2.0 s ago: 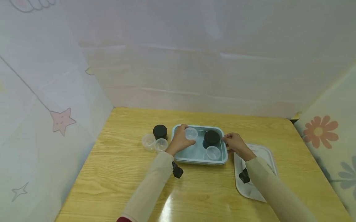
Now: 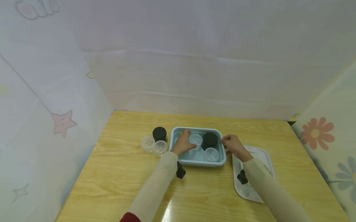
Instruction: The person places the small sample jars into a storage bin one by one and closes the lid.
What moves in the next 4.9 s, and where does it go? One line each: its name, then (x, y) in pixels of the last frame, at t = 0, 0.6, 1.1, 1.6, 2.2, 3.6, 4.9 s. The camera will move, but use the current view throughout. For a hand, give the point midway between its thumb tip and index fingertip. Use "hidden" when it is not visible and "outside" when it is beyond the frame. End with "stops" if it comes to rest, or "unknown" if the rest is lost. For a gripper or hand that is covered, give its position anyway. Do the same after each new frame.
small clear plastic jar: (148, 144) (148, 144) (148, 144) (148, 144) (148, 144) (146, 142) (160, 132)
left hand: (198, 139) (193, 134) (182, 131) (168, 129) (154, 136) (150, 140) (165, 129)

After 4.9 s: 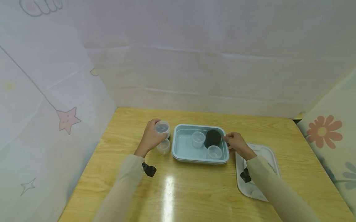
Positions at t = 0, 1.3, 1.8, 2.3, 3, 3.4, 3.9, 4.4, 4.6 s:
small clear plastic jar: (162, 129) (193, 142) (195, 146) (198, 148) (200, 149) stops
left hand: (167, 127) (197, 142) (199, 147) (202, 149) stops

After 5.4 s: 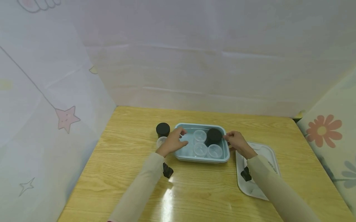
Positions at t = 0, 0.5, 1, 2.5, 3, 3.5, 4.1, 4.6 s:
small clear plastic jar: (161, 142) (161, 142) (161, 142) (162, 143) (162, 139) (164, 132) (175, 124) (182, 125)
left hand: (191, 138) (180, 137) (172, 137) (168, 142) (167, 138) (169, 131) (180, 123) (187, 123)

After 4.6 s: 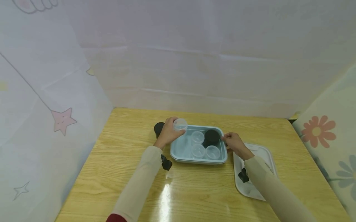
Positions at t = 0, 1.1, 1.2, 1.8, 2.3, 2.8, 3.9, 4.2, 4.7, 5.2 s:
small clear plastic jar: (180, 126) (182, 131) (182, 131) (183, 133) (188, 140) stops
left hand: (185, 124) (186, 130) (186, 130) (187, 131) (187, 132) (187, 131) (169, 123) (166, 124) (167, 127) (167, 128)

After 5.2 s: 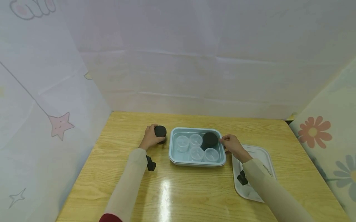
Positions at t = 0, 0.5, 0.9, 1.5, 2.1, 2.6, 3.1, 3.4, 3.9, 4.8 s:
small black jar: (160, 133) (159, 133) (158, 130) (163, 125) (171, 126) (176, 134) (181, 144) (182, 146) (181, 146) (182, 152)
left hand: (165, 131) (164, 131) (163, 128) (167, 122) (176, 123) (183, 132) (187, 142) (188, 144) (187, 145) (187, 151)

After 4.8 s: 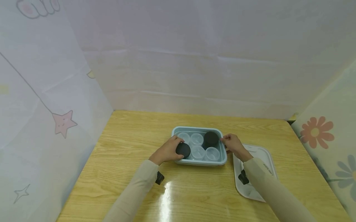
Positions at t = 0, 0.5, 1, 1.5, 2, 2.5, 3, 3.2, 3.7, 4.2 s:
left hand: (188, 150) (187, 150) (187, 149) (188, 146) (188, 143) (203, 157) (226, 179) (234, 188) (245, 197) (241, 193)
right hand: (226, 140) (225, 140) (225, 140) (225, 140) (233, 139) (244, 143) (261, 147) (267, 147) stops

